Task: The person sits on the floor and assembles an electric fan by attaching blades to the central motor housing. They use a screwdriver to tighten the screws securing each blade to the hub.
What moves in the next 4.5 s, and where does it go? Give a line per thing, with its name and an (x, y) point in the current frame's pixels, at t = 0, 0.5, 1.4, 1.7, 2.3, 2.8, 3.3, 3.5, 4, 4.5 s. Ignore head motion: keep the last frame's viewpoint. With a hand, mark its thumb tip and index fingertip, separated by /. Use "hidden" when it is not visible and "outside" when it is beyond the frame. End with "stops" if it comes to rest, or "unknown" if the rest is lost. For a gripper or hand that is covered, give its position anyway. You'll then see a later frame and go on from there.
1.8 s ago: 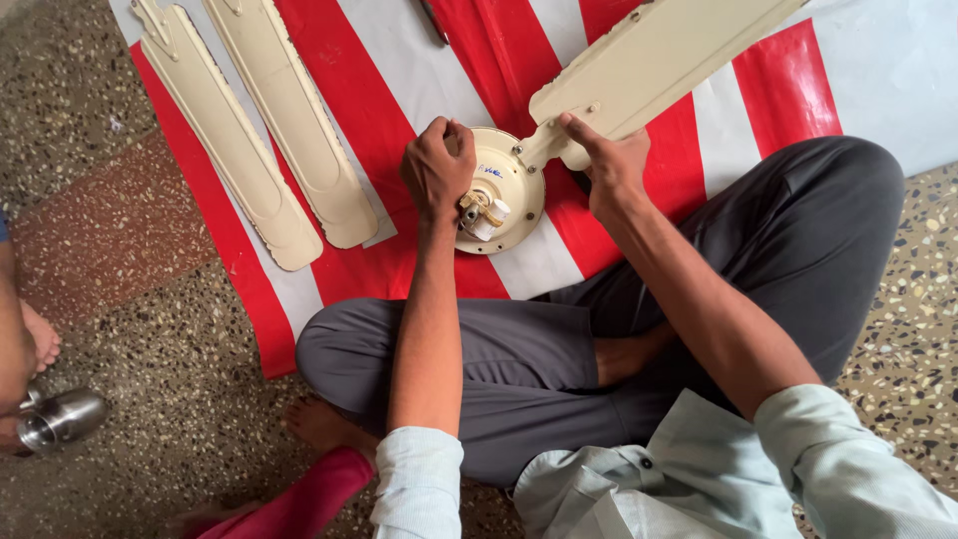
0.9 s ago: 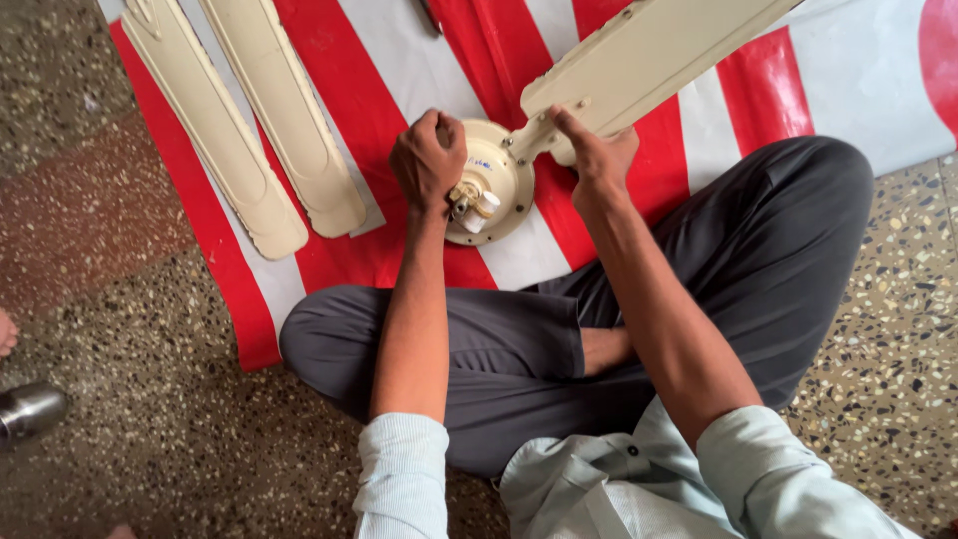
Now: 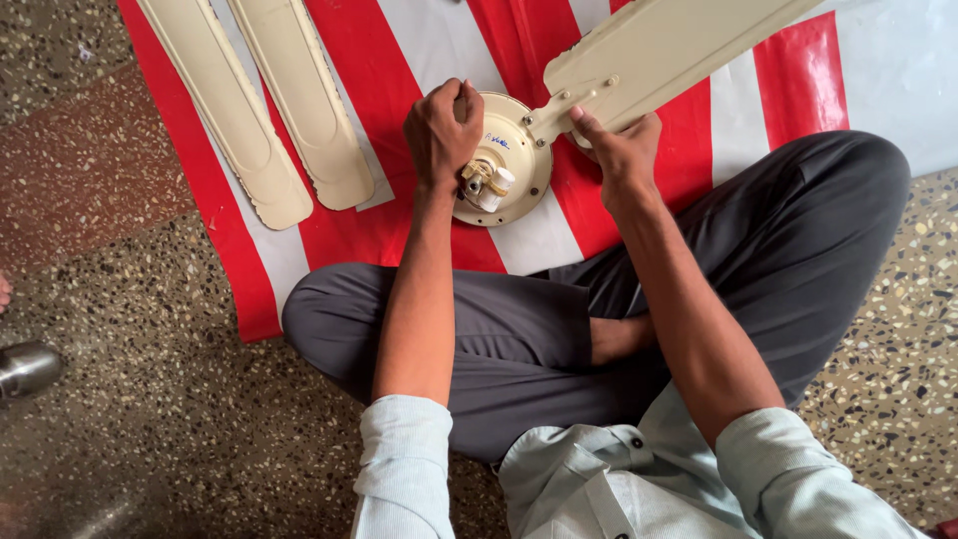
cream fan motor housing with one attached blade: (495, 160) (494, 163) (480, 156) (482, 154) (483, 149) (483, 148) (484, 148) (485, 150) (484, 147) (472, 146)
left hand: (466, 82)/(460, 110) (466, 87)/(460, 116) (417, 106)/(428, 125) (418, 106)/(428, 130) (418, 110)/(432, 134) (418, 111)/(431, 132) (421, 111)/(432, 129) (422, 114)/(430, 129) (422, 116)/(429, 129) (408, 126)/(419, 138)
right hand: (574, 108)/(596, 95) (635, 144)/(653, 127) (620, 149)/(626, 135) (619, 151)/(624, 138) (614, 152)/(618, 137) (614, 155)/(617, 140) (732, 292)/(718, 272) (709, 296)/(687, 279) (686, 310)/(653, 304) (764, 304)/(710, 314)

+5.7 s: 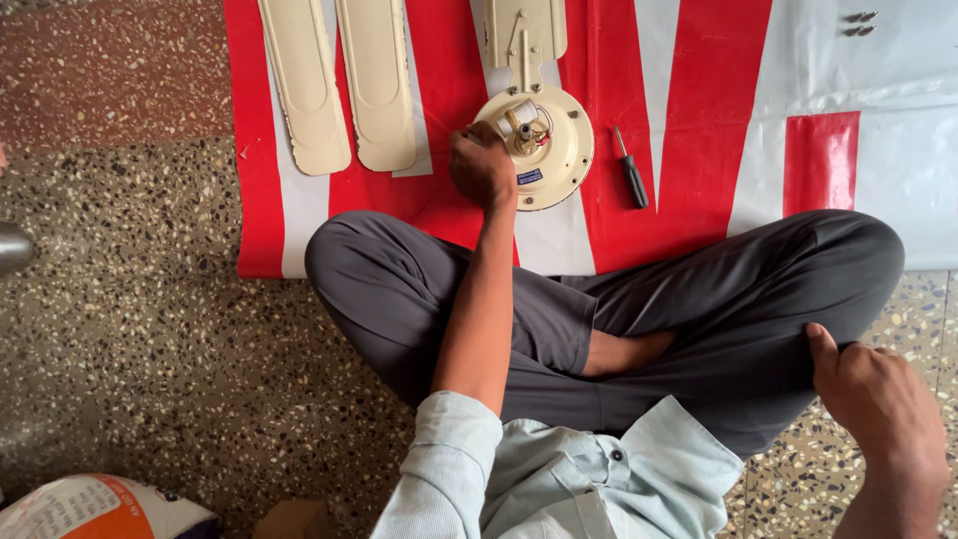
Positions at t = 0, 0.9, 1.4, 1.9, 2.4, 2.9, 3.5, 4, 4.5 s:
cream fan blade: (376, 63) (376, 63) (376, 63) (376, 63) (372, 29) (378, 24) outside (577, 61) (744, 89)
left hand: (473, 122)/(476, 137) (473, 122)/(473, 136) (446, 105)/(446, 123) (403, 84)/(335, 70) (404, 87)/(323, 71) (365, 26)/(349, 41) (549, 47)/(539, 26) (661, 176)/(652, 142) (492, 81)/(494, 59)
right hand: (820, 331)/(845, 384) (801, 347)/(850, 373) (808, 346)/(860, 344) (760, 296)/(834, 248) (763, 285)/(808, 257) (749, 285)/(784, 259) (679, 255)/(699, 196) (723, 174)/(709, 151) (898, 142)/(863, 114)

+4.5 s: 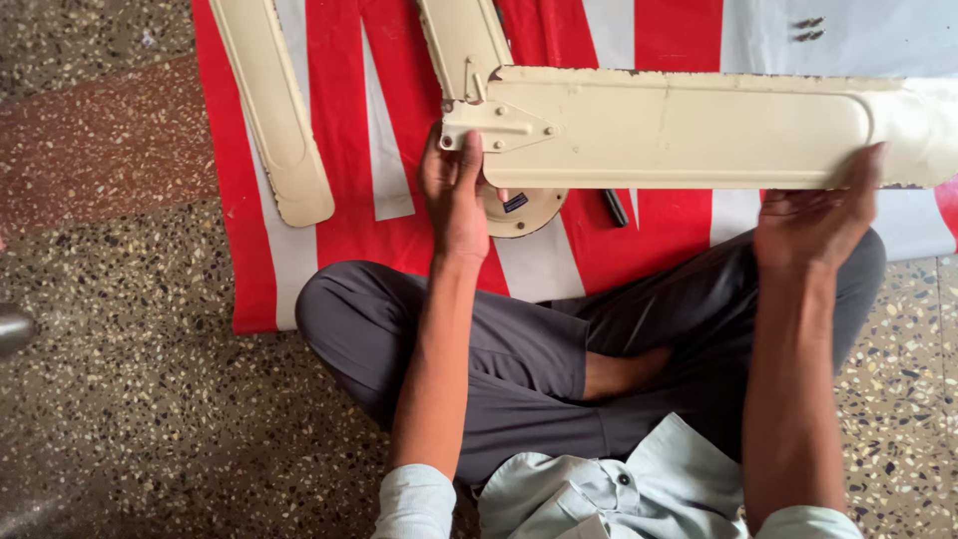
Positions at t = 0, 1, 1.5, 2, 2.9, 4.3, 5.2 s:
cream fan motor housing with one attached blade: (518, 204) (497, 175) (499, 174) (481, 172) stops
cream fan blade: (704, 130) (797, 137) (792, 136) (820, 127) (869, 92) outside outside
left hand: (469, 134)/(470, 112) (416, 163)/(437, 174) (422, 158)/(436, 171) outside outside outside (364, 150)/(360, 167)
right hand: (873, 150)/(836, 125) (789, 154)/(782, 147) (774, 158)/(776, 144) (781, 158)/(785, 138) (776, 145)/(776, 137) (753, 131)/(731, 137) (701, 161)/(704, 159)

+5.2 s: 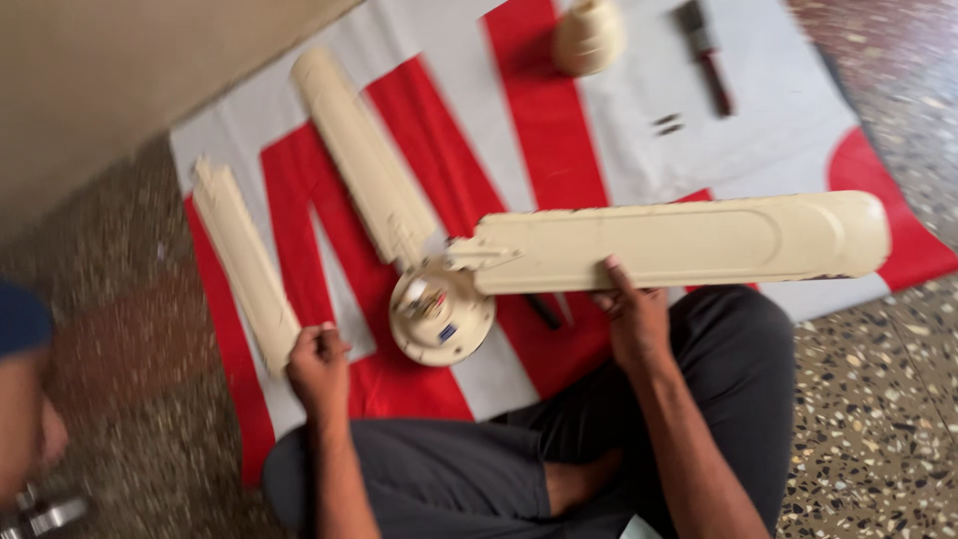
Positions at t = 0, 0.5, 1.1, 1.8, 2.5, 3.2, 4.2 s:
cream fan blade: (674, 246) (643, 253) (640, 252) (636, 230) (636, 250) (644, 266) (625, 239)
black-handled screwdriver: (540, 310) (540, 310) (540, 310) (368, 317) (355, 294) (341, 263) (337, 321)
left hand: (330, 322)/(333, 332) (345, 316)/(345, 319) (542, 343)/(525, 356) (377, 340)/(378, 356) (365, 305)/(370, 316) (351, 273)/(352, 286) (353, 323)/(361, 330)
right hand: (615, 263)/(620, 258) (623, 263)/(624, 253) (633, 256)/(633, 252) (628, 247)/(626, 238) (619, 252)/(623, 244) (622, 268)/(635, 258) (641, 230)/(651, 221)

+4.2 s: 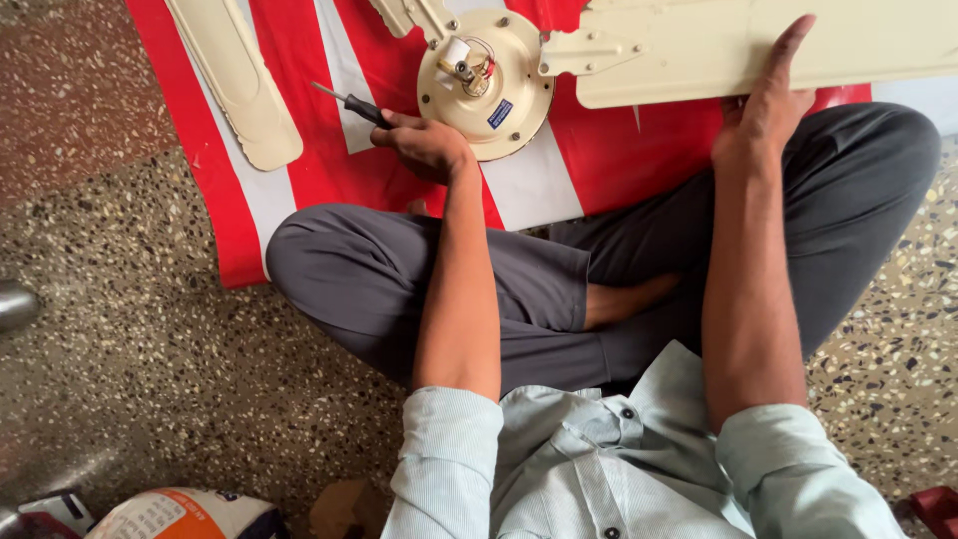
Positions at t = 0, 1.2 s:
left hand: (387, 109)/(389, 123) (367, 86)/(365, 74)
right hand: (804, 22)/(783, 27) (754, 84)/(761, 88)

